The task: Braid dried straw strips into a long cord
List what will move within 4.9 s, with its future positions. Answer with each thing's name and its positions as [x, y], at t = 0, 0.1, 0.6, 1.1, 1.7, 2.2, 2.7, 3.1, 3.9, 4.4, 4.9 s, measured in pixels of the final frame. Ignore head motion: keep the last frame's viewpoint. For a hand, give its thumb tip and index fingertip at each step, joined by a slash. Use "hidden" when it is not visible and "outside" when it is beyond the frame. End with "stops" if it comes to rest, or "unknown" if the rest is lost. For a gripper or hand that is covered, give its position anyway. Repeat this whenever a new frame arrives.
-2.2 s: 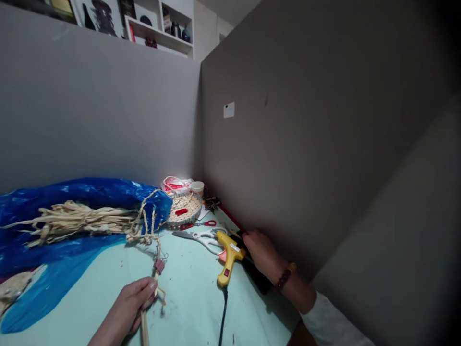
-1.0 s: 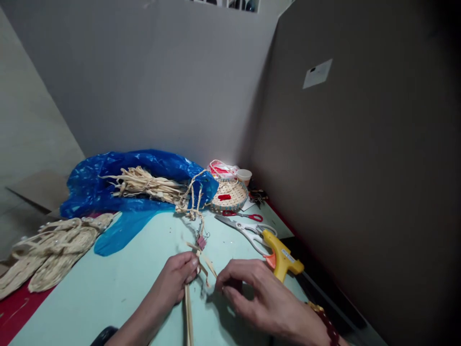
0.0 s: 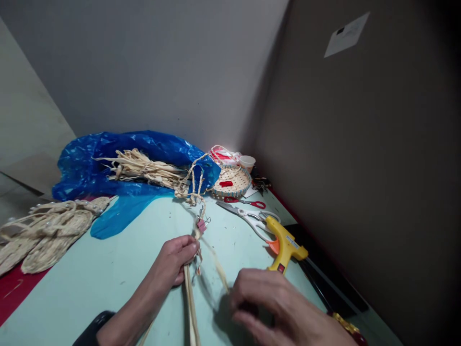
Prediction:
dried straw strip: [222, 274] [213, 282] [223, 268] [214, 285] [220, 294] [216, 243] [248, 337] [200, 253] [204, 246] hidden hidden
left hand: [205, 240]/[195, 253] [202, 237]/[195, 252] [203, 237]/[191, 254] [198, 231]/[193, 252] [205, 238]/[193, 253] [206, 238]/[194, 254] [202, 235]/[190, 252] [205, 239]/[195, 253] [206, 243]/[202, 245] [207, 243]/[200, 248] [208, 246]/[201, 243]
right hand: [239, 306]/[234, 316] [235, 321]/[227, 336] [235, 313]/[231, 327] [235, 341]/outside [237, 342]/[233, 337] [219, 258]/[211, 231] [207, 278]/[205, 290] [201, 250]/[200, 265] [206, 247]/[210, 260] [210, 251]/[206, 254] [209, 257]/[208, 259]

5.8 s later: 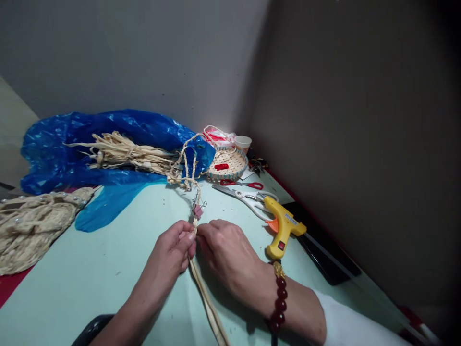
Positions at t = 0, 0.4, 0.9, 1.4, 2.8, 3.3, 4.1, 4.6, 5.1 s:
left hand: [202, 229]/[196, 238] [203, 236]/[196, 240] [195, 238]/[195, 246] [202, 246]/[202, 259] [211, 236]/[208, 234] [209, 231]/[207, 244] [206, 236]/[201, 251] [203, 231]/[198, 245] [206, 239]/[208, 247]
right hand: [202, 241]/[201, 246] [198, 237]/[201, 244] [199, 229]/[196, 244] [205, 233]/[209, 253] [210, 233]/[206, 251] [214, 230]/[213, 251] [211, 257]/[207, 254] [203, 239]/[207, 248] [206, 238]/[212, 257]

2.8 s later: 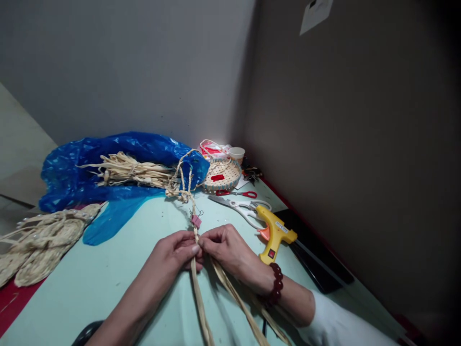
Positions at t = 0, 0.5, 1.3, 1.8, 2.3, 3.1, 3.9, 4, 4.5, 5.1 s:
left hand: [201, 245]/[200, 244] [201, 241]/[201, 254] [198, 246]/[194, 261] [195, 241]/[191, 255] [198, 249]/[201, 256] [196, 255]/[198, 272] [192, 245]/[194, 247] [200, 243]/[201, 248] [205, 247]/[200, 245] [199, 249]/[191, 263]
right hand: [202, 243]/[198, 261] [206, 240]/[205, 261] [204, 266]/[201, 264] [193, 249]/[198, 257] [199, 248]/[203, 266] [199, 248]/[206, 268] [203, 248]/[203, 262] [201, 245]/[199, 262] [205, 252]/[202, 267] [214, 269]/[207, 268]

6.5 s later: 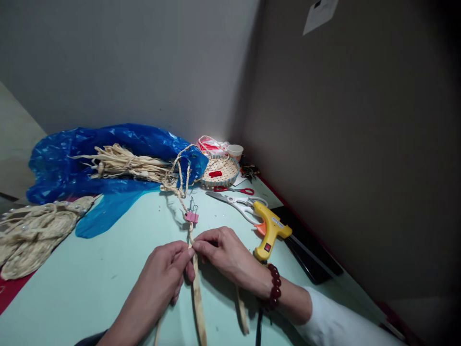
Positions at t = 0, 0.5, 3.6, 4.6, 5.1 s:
right hand: [198, 245]/[198, 263] [200, 247]/[209, 266] [194, 246]/[191, 266] [196, 250]/[193, 266] [194, 263]/[198, 276]

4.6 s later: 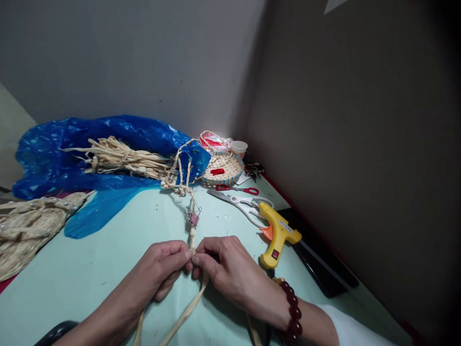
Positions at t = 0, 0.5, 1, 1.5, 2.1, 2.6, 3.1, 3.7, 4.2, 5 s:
left hand: [195, 247]/[190, 270] [194, 257]/[184, 274] [197, 254]/[190, 269] [196, 262]/[196, 273] [196, 265]/[191, 273] [199, 262]/[188, 277] unknown
right hand: [196, 256]/[192, 273] [193, 271]/[198, 286] [182, 277]/[191, 271] [197, 252]/[200, 272] [190, 259]/[192, 266] [197, 261]/[204, 268] [193, 252]/[191, 271] [194, 259]/[211, 279] [197, 258]/[192, 283] [205, 272]/[204, 278]

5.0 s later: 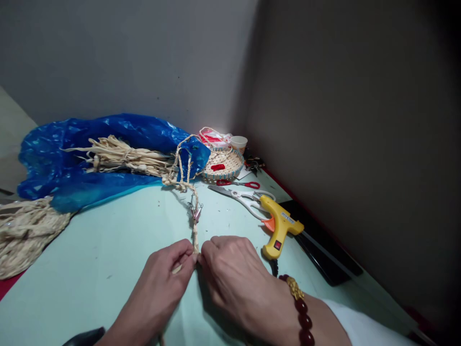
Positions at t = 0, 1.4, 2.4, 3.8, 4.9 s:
braided straw cord: [196, 239] [186, 239] [183, 226] [189, 220] [179, 210]
pink binder clip: [197, 215] [190, 216] [192, 209] [196, 204] [183, 194]
left hand: [198, 255]/[190, 273] [196, 253]/[185, 269] [185, 238]/[173, 258] [189, 232]/[179, 250] [181, 218]/[170, 235]
right hand: [208, 264]/[207, 270] [182, 289]/[188, 278] [197, 205]/[198, 206] [199, 205]/[200, 204] [187, 192]/[184, 194]

